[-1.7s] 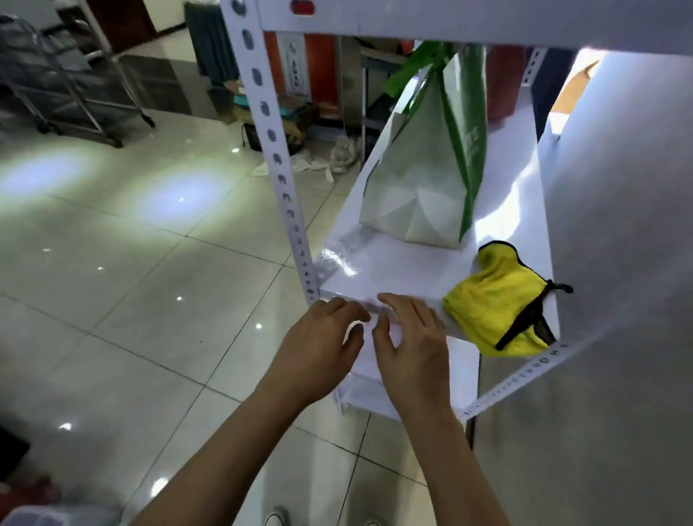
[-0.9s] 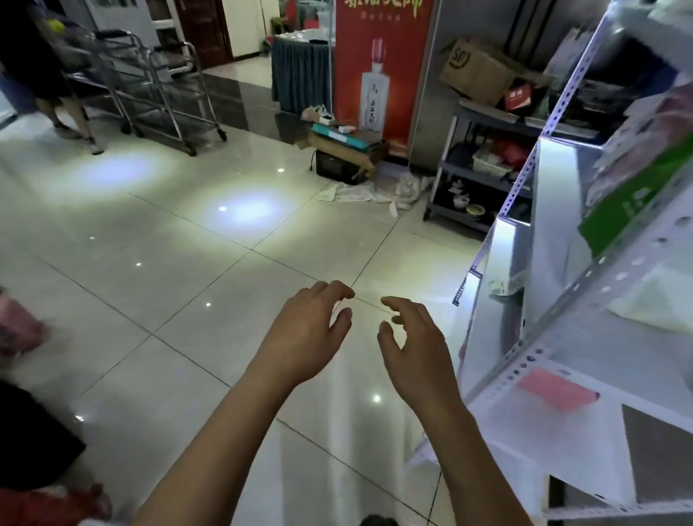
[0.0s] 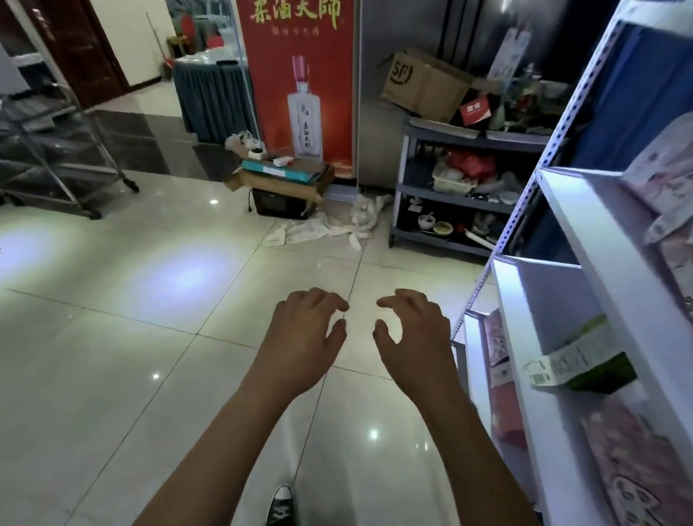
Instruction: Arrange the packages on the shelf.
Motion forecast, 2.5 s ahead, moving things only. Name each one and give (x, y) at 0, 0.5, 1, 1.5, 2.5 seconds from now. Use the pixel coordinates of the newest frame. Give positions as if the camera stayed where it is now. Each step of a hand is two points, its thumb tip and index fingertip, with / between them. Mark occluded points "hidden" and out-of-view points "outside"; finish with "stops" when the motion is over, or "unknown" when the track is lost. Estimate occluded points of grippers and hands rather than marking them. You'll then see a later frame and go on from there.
left hand: (342, 318)/(346, 303) (390, 204)/(399, 201) (490, 192)/(502, 192) (553, 196)/(566, 197) (670, 180)/outside
right hand: (380, 324)/(378, 304) (426, 225)/(430, 215) (531, 222)/(544, 212) (586, 232)/(613, 224) outside

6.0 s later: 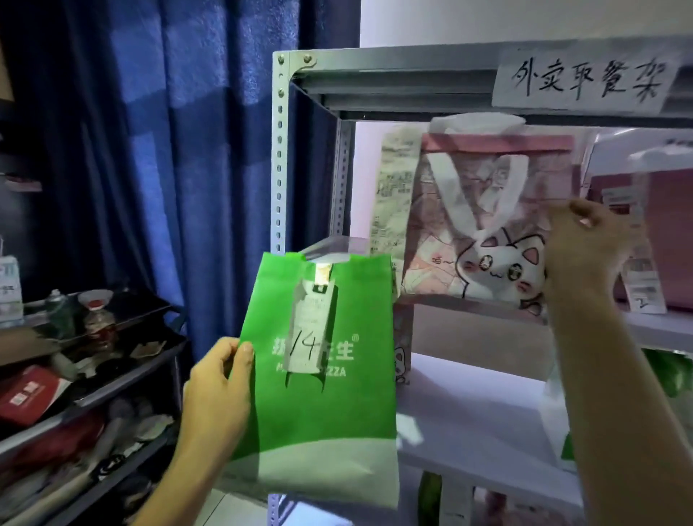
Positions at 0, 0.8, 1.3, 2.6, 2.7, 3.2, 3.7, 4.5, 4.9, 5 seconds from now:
large pink cat-print bag: (482, 217) (370, 202) (371, 205) (364, 213) stops
green pizza bag marked 14: (319, 377) (310, 395) (330, 392) (417, 436) (431, 439) (488, 402) (484, 407) (482, 378) (483, 384) (483, 384)
left hand: (245, 346)/(250, 365) (243, 369)/(250, 378) (269, 361)/(270, 375) (358, 399)/(359, 415) (377, 403)/(382, 412) (434, 405)/(449, 381) (439, 416)/(437, 413) (451, 368)/(457, 355) (486, 325)/(499, 321) (487, 318)/(499, 313)
right hand: (555, 206)/(557, 199) (425, 184)/(425, 186) (416, 204)/(414, 200) (468, 460)/(450, 446) (490, 461)/(473, 445) (543, 424)/(535, 408) (538, 439)/(526, 436) (535, 390)/(535, 373) (558, 348)/(557, 330) (566, 341)/(563, 325)

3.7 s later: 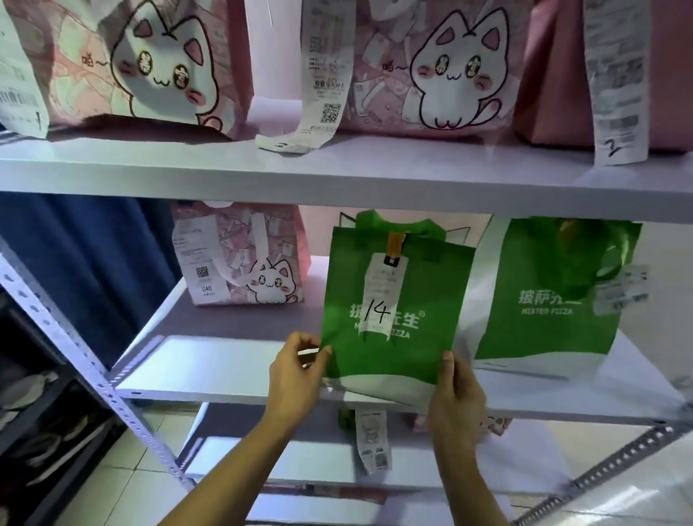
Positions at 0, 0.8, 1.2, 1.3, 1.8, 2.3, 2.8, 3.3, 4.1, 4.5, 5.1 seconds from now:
green pizza bag marked 14: (392, 314) (384, 287) stops
small pink cat-print bag: (417, 67) (417, 67) (417, 67) (417, 67) (417, 67) (419, 14) (434, 7) outside outside outside outside
plain pink bag marked 2: (612, 74) (612, 74) (612, 74) (612, 74) (612, 74) (612, 74) outside outside outside outside outside
left hand: (327, 347)/(324, 345) (324, 294)/(331, 274) (345, 229)/(363, 218) (343, 214)/(360, 202) (308, 59)/(309, 20) (315, 60)/(304, 50) (314, 50)/(302, 34) (396, 23)/(391, 15) (585, 46)/(582, 37) (548, 26)/outside outside
right hand: (448, 354)/(433, 354) (444, 302)/(445, 278) (476, 249)/(476, 216) (489, 237)/(487, 206) (635, 122)/(625, 99) outside outside outside outside outside outside

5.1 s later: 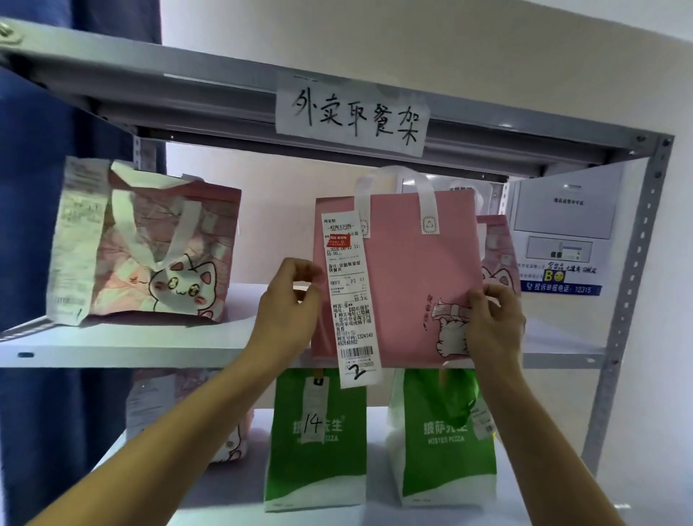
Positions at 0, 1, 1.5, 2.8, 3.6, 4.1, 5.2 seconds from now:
large pink cat-print bag: (154, 248) (154, 248) (154, 248) (192, 247) (159, 256) stops
small pink cat-print bag: (497, 252) (497, 252) (497, 252) (497, 252) (497, 252) (477, 269) (475, 342)
plain pink bag marked 2: (398, 278) (337, 260) stops
left hand: (314, 278)/(321, 272) (286, 294)/(287, 279) (164, 278)/(164, 267) (197, 312)/(197, 296) (402, 303)/(411, 289) (416, 309)/(418, 295) (390, 424)/(396, 416)
right hand: (479, 287)/(475, 290) (392, 276)/(389, 269) (325, 260)/(330, 243) (206, 302)/(206, 286) (425, 275)/(424, 263) (506, 295)/(518, 287) (458, 384)/(451, 367)

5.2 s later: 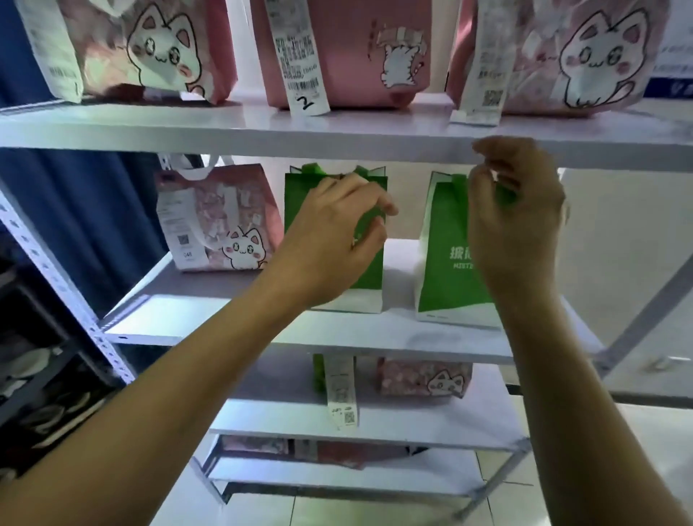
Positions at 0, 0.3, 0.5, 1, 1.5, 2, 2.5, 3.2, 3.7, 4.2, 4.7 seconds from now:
dark blue paper bag with receipt: hidden (414, 449) (414, 449) (414, 449) (414, 449) (414, 449) (414, 449) (408, 445) (406, 448) (425, 485) outside
left hand: (378, 218)/(390, 212) (303, 295)/(318, 289) (264, 350)/(281, 344) (304, 442)/(317, 437) (407, 502)/(410, 474) outside/(413, 514) (406, 487)/(407, 470) (401, 465)/(397, 440) (412, 453)/(403, 434) (414, 468)/(412, 482) (424, 509)/outside
right hand: (486, 171)/(482, 149) (396, 275)/(395, 252) (356, 338)/(354, 315) (379, 433)/(377, 420) (444, 514)/(447, 473) outside/(443, 501) (421, 462)/(430, 454) (408, 466)/(406, 466) (420, 467)/(413, 445) (440, 484)/(438, 475) (467, 523)/(466, 518)

